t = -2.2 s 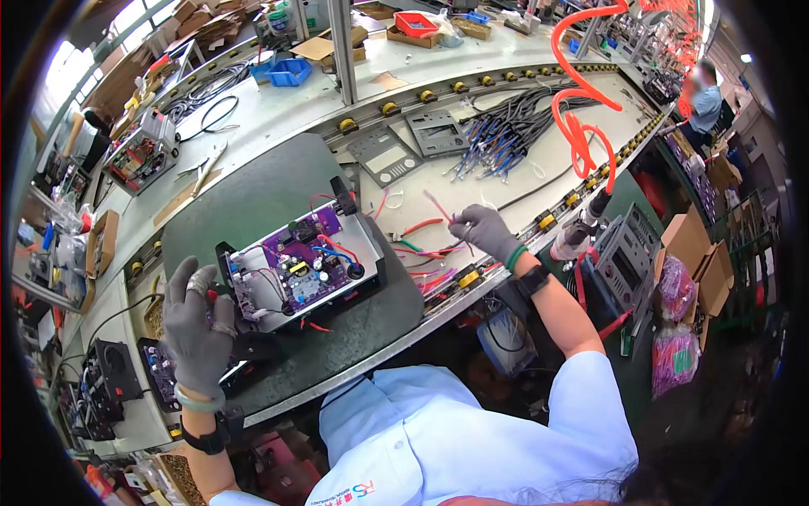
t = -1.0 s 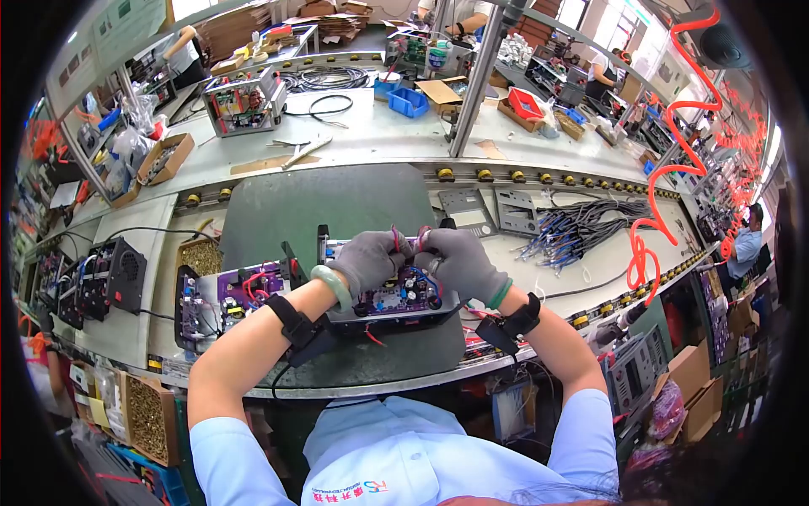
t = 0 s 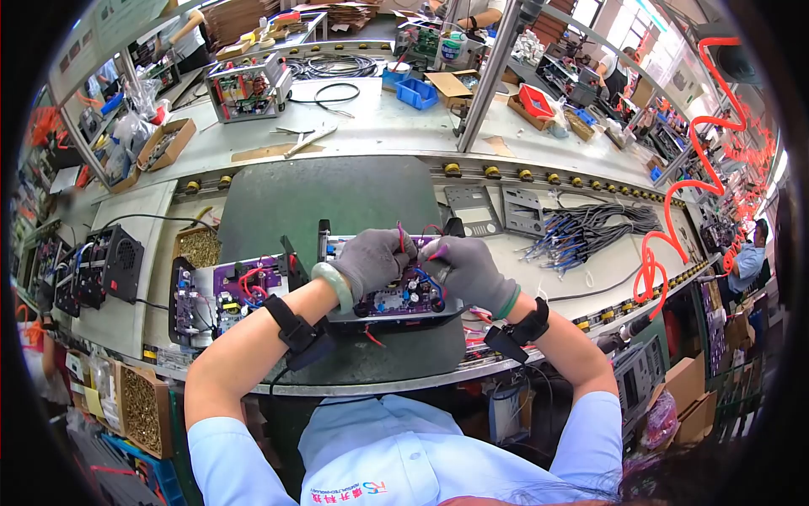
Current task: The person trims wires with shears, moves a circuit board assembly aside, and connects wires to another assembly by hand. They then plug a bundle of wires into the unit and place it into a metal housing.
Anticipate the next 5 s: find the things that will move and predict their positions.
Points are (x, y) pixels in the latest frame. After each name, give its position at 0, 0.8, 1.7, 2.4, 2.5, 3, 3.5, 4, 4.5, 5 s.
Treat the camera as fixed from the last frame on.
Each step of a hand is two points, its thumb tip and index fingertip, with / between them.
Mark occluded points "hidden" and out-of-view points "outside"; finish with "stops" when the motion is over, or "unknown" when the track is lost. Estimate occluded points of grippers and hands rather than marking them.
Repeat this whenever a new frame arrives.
short pink wires: (415, 245) (434, 258) (428, 258) (412, 249) (413, 249) (415, 254) (419, 254) (440, 253) (444, 245) (443, 256)
left hand: (406, 258)/(409, 253) (390, 273)/(390, 264) (396, 270)/(390, 265) (405, 258)/(401, 259) (411, 260)/(405, 260) (410, 265)/(415, 258) (410, 271)/(410, 261) (450, 264)/(453, 258) (424, 253)/(429, 251) (421, 258)/(423, 254)
right hand: (427, 266)/(424, 259) (429, 274)/(423, 266) (429, 276)/(425, 271) (433, 256)/(433, 249) (433, 254)/(433, 248) (428, 256)/(433, 248) (431, 256)/(433, 245) (457, 252)/(459, 244) (459, 251)/(461, 233) (461, 251)/(458, 230)

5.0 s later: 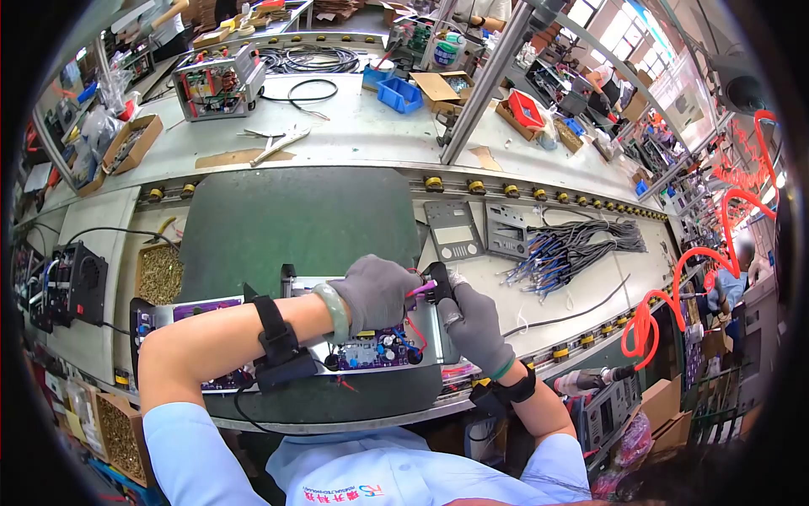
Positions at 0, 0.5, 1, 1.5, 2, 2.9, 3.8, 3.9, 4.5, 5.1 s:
short pink wires: (421, 290) (426, 295) (433, 299) (438, 291) (426, 311) (414, 315) stops
purple circuit board assembly in metal chassis: (367, 326) (366, 326) (362, 326) (363, 326) (379, 319) (462, 297) (464, 302) (456, 304) (374, 318) (372, 317)
small pale plug-in component: hidden hidden hidden hidden hidden hidden (179, 344) (163, 343) (209, 296) (212, 272)
left hand: (399, 306)/(401, 301) (420, 304)/(409, 290) (414, 297)/(402, 297) (404, 303)/(403, 301) (415, 304)/(419, 286) (159, 328)/(174, 332) (190, 344)/(186, 344) (172, 338)/(169, 337) (200, 295)/(216, 280) (205, 269)/(212, 261)
right hand: (444, 301)/(441, 275) (447, 304)/(451, 275) (441, 304)/(448, 275) (442, 307)/(448, 275) (446, 297)/(445, 275) (520, 283)/(513, 257) (520, 282)/(515, 260) (511, 285)/(508, 262) (457, 292)/(458, 271) (458, 294)/(455, 273)

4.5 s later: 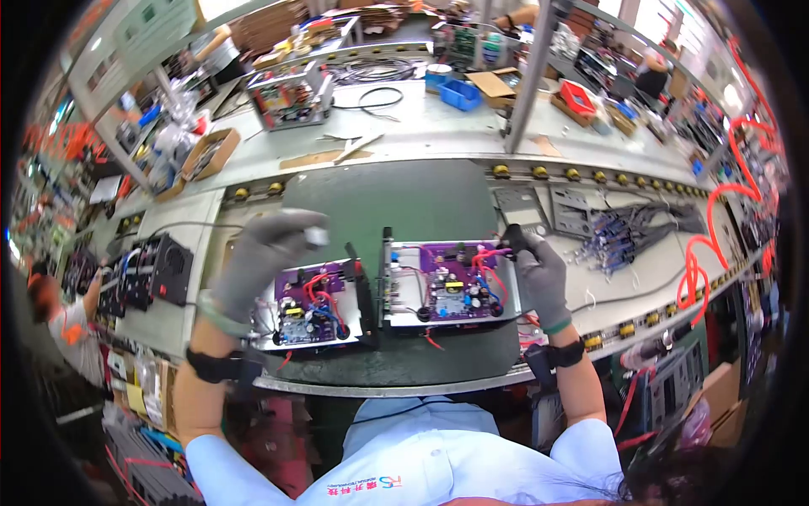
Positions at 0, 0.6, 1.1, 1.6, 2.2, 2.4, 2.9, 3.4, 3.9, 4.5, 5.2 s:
purple circuit board assembly in metal chassis: (453, 285) (451, 283) (452, 279) (452, 279) (452, 279) (452, 279) (452, 279) (452, 279) (452, 279) (452, 279) (445, 245)
purple circuit board assembly in metal chassis: (310, 306) (310, 306) (301, 309) (292, 308) (299, 303) (297, 305) (276, 309) (277, 314) (289, 311) (293, 307) (298, 310)
small pale plug-in component: (317, 237) (315, 228) (283, 294) hidden hidden hidden hidden hidden hidden hidden hidden
left hand: (310, 235)/(324, 225) (310, 225)/(316, 220) (283, 297)/(283, 293) (285, 296)/(285, 293) (287, 298)/(285, 294) (286, 303)/(267, 296) (250, 283)/(255, 284) (235, 277)/(238, 285) (247, 299)/(247, 295) (242, 297)/(249, 291) (234, 295)/(240, 297)
right hand: (524, 249)/(524, 233) (525, 251)/(522, 234) (379, 320)/(361, 302) (340, 319)/(328, 305) (340, 321)/(329, 305) (338, 320)/(330, 306) (322, 315)/(307, 300) (249, 287)/(250, 283) (268, 284)/(270, 280) (289, 316)/(279, 300) (432, 320)/(434, 317)

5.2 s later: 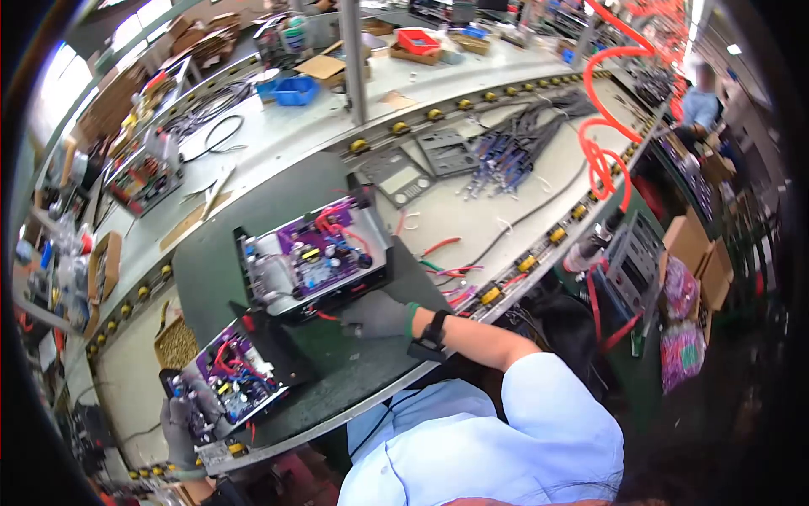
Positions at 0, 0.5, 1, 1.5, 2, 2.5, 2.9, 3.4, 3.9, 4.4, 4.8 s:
black power cable with blue leads: (521, 220) (536, 242) (513, 237) (333, 398) (386, 332) (377, 316) (374, 365) (387, 342) (385, 315) (387, 300) (393, 307)
left hand: (176, 398)/(183, 397) (172, 396)/(182, 393) (183, 426)/(161, 407) (211, 403)/(187, 382) (262, 381)/(258, 380) (268, 382)/(260, 379) (201, 381)/(196, 370) (212, 344)/(213, 337) (235, 364)/(232, 362) (237, 359)/(235, 358) (234, 353)/(231, 362)
right hand: (352, 327)/(353, 322) (493, 263)/(490, 255) (440, 237)/(423, 226) (291, 354)/(283, 347) (288, 369)/(291, 356) (299, 366)/(292, 349) (258, 348)/(238, 328) (217, 338)/(210, 323) (254, 361)/(246, 322) (255, 357)/(248, 314) (255, 356)/(241, 317)

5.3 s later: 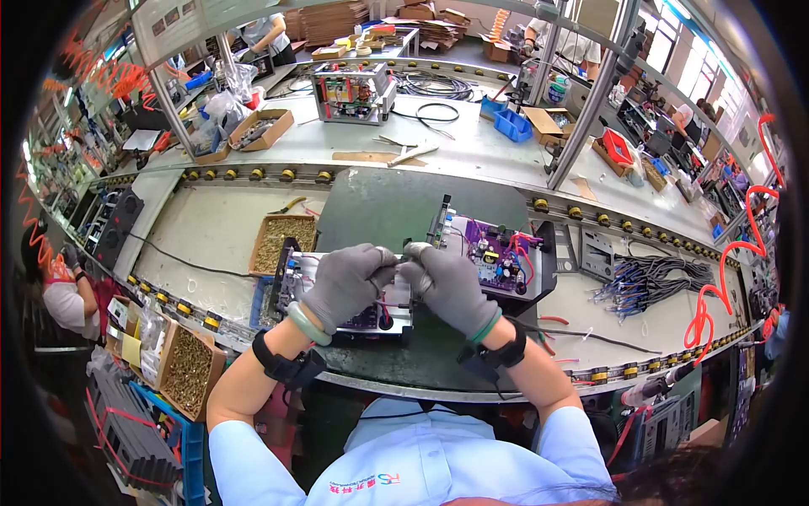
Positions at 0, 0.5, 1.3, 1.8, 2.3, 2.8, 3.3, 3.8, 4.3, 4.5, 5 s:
purple circuit board assembly in metal chassis: (344, 293) (347, 286) (379, 295) (378, 296) (376, 298) (367, 292) (369, 283) stops
black power cable with blue leads: (544, 330) (538, 330) (484, 351) stops
black power cable with blue leads: hidden hidden hidden hidden (601, 320) (599, 333) (639, 295) (618, 309) (628, 304) stops
left hand: (392, 269)/(390, 267) (381, 272)/(376, 272) (400, 282)/(393, 248) unknown
right hand: (402, 276)/(410, 256) (397, 297)/(414, 254) (571, 305)/(570, 310) unknown

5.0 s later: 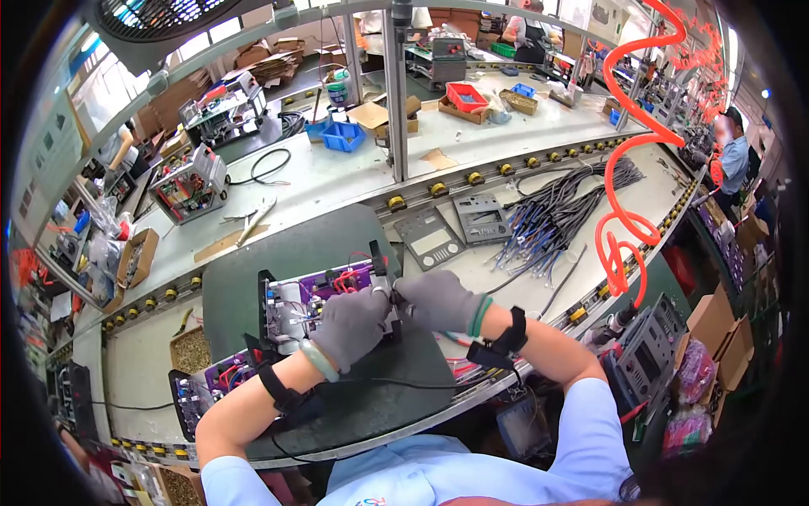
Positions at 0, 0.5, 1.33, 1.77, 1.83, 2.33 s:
black power cable with blue leads: (506, 285) (510, 301) (524, 302) (528, 314) (520, 317) (498, 311)
left hand: (379, 307)/(380, 303) (374, 314)/(375, 309) (369, 269)/(379, 258) (388, 287)/(394, 281) (390, 289)/(396, 284) (371, 279)/(366, 265)
right hand: (408, 302)/(401, 288) (407, 308)/(409, 296) (377, 275)/(375, 261) (412, 297)/(416, 287) (410, 297)/(413, 285) (386, 293)/(393, 271)

